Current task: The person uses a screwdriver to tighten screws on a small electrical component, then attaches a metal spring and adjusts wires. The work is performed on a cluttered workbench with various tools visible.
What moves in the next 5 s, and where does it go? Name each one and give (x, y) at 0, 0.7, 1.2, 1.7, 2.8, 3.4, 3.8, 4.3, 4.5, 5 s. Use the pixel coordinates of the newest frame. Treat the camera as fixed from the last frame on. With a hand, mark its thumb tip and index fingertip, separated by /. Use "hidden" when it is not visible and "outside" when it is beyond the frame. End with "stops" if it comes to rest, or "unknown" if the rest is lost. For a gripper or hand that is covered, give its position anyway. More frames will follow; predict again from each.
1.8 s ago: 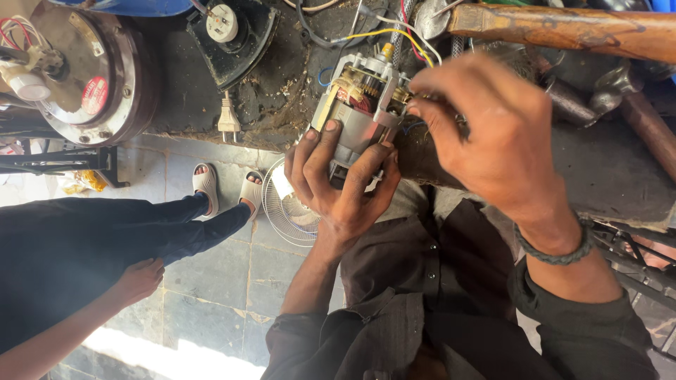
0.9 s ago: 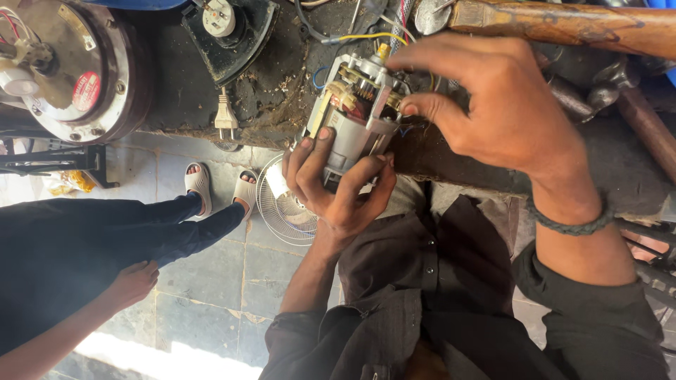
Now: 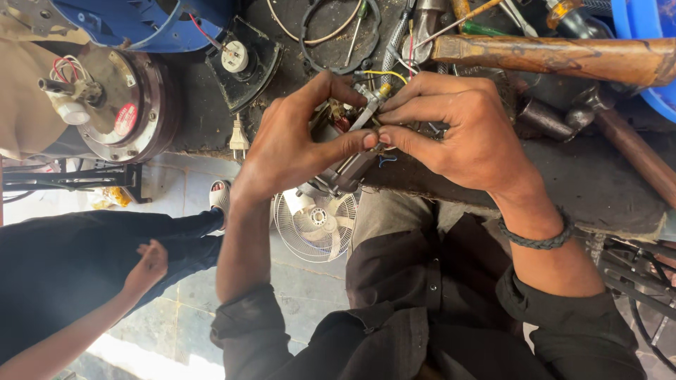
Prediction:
left hand: (375, 142)/(353, 104) (377, 132)/(360, 98) (385, 126)/(362, 93) (384, 126)/(361, 92) (381, 123)/(356, 93) (374, 104)/(363, 83) (379, 107)/(362, 86) (374, 115)/(362, 90) (375, 119)/(359, 93) (381, 121)/(361, 87)
right hand: (384, 136)/(384, 118) (395, 142)/(403, 116) (405, 147)/(412, 134) (404, 138)/(410, 130) (391, 124)/(400, 120) (396, 125)/(402, 119) (395, 124)/(405, 119) (389, 125)/(399, 121) stops

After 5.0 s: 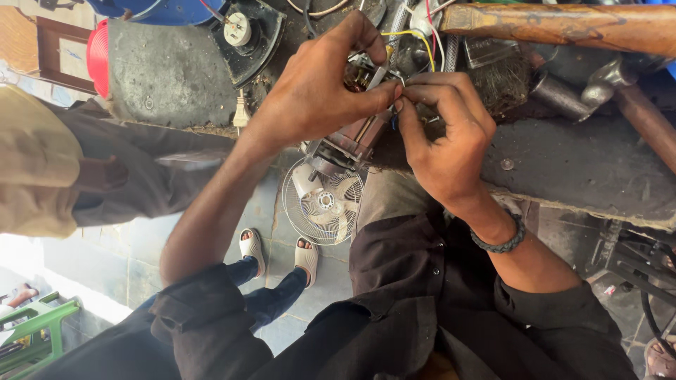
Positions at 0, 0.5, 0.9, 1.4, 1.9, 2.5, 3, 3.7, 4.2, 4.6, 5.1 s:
small electric motor with wires: (357, 112) (350, 120) (348, 122) (355, 106) (363, 116) (354, 122) (359, 123) (358, 124) (355, 125) (355, 127) (352, 134)
left hand: (390, 92)/(369, 54) (384, 97)/(362, 59) (388, 101)/(363, 61) (394, 88)/(367, 47) (350, 142)/(317, 104) (360, 170)/(297, 134) (360, 178)/(304, 150) (353, 178)/(269, 163) (354, 177)/(269, 155) (347, 175)/(274, 154) (356, 188)/(282, 160)
right hand: (402, 96)/(410, 93) (394, 101)/(406, 94) (396, 106)/(406, 104) (425, 103)/(427, 93) (503, 122)/(509, 114) (488, 128)/(491, 121) (485, 135)/(488, 125) (482, 137)/(486, 125) (479, 136)/(482, 127) (476, 138)/(481, 127) (479, 143)/(482, 132)

